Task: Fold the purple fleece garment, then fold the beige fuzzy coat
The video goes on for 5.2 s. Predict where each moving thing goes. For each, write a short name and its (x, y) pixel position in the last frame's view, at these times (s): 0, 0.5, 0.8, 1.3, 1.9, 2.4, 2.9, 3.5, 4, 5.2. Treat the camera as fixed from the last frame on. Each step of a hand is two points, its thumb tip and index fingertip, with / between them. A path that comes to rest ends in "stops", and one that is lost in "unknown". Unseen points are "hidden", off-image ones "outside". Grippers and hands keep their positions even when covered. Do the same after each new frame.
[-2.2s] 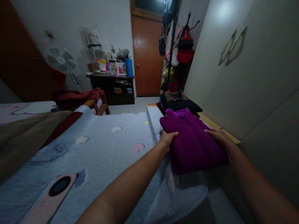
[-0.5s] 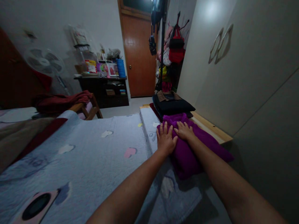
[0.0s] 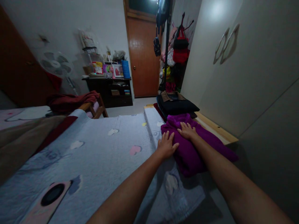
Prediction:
left hand: (179, 145)/(175, 134) (120, 173)/(121, 160) (109, 181)/(109, 169) (110, 182)/(109, 170) (98, 184)/(99, 172) outside outside outside/(11, 158) outside/(12, 183) (49, 174)/(62, 153)
right hand: (178, 128)/(180, 122) (177, 126)/(179, 120) (144, 138)/(143, 130) (129, 157)/(131, 149) stops

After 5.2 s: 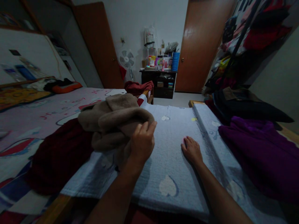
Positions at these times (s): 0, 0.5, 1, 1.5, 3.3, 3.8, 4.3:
beige fuzzy coat: (118, 123) (118, 126) (119, 130) (122, 131) (148, 130) (149, 128) (152, 127)
left hand: (149, 133)/(155, 122) (130, 131)/(128, 124) (118, 131)/(105, 119) (113, 119)/(113, 115) (139, 140)/(146, 136) (155, 136)/(158, 135) (149, 113)/(150, 106)
right hand: (183, 144)/(184, 139) (183, 144)/(184, 139) (149, 143)/(150, 138) (145, 148)/(141, 140) (205, 147)/(201, 140) (202, 143)/(201, 134) (194, 145)/(201, 135)

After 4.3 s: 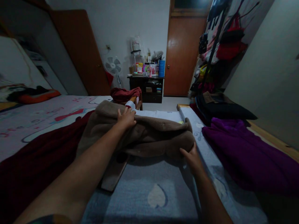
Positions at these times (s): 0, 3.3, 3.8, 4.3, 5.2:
beige fuzzy coat: (138, 135) (148, 148) (149, 150) (158, 150) (165, 154)
right hand: (180, 149)/(186, 138) (176, 146)/(180, 136) (174, 139)/(174, 139) (177, 124)/(178, 122) unknown

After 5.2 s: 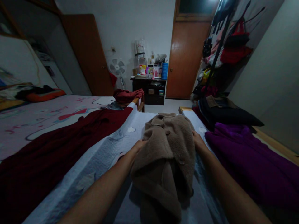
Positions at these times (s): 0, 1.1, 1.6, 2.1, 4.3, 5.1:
beige fuzzy coat: (166, 159) (161, 164) (161, 163) (163, 153) (163, 156) (162, 156)
left hand: (155, 140)/(153, 140) (143, 152)/(148, 145) unknown

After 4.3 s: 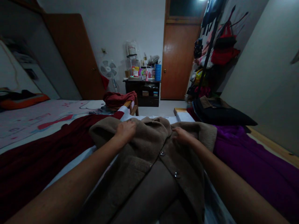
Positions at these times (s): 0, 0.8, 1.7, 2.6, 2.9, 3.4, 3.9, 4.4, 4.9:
beige fuzzy coat: (156, 167) (156, 165) (158, 163) (154, 174) (151, 171) (147, 168) (146, 171) (148, 175) (151, 175)
left hand: (133, 129)/(134, 129) (138, 132)/(138, 130) unknown
right hand: (174, 137)/(171, 132) (172, 129)/(172, 127) (169, 136)/(168, 135) (185, 183)/(175, 170) (152, 171)/(149, 163) (150, 151)/(154, 147) (156, 160)/(151, 142) (155, 209)/(148, 163) (156, 216)/(153, 189)

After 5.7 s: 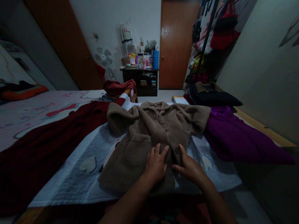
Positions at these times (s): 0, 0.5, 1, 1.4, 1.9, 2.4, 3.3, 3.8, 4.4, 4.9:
left hand: (165, 164)/(168, 146) (156, 147)/(158, 137) (155, 151)/(157, 146) (151, 152)/(153, 145) (167, 152)/(165, 147) (163, 150)/(164, 146) (159, 149)/(160, 143) (161, 144)/(163, 143) stops
right hand: (175, 166)/(178, 145) (190, 139)/(188, 130) (170, 152)/(164, 150) (168, 157)/(164, 155) (169, 152)/(165, 150) (170, 152)/(166, 151) (163, 142)/(162, 144) (164, 144)/(162, 145) (168, 140)/(164, 145) (166, 142)/(164, 141)

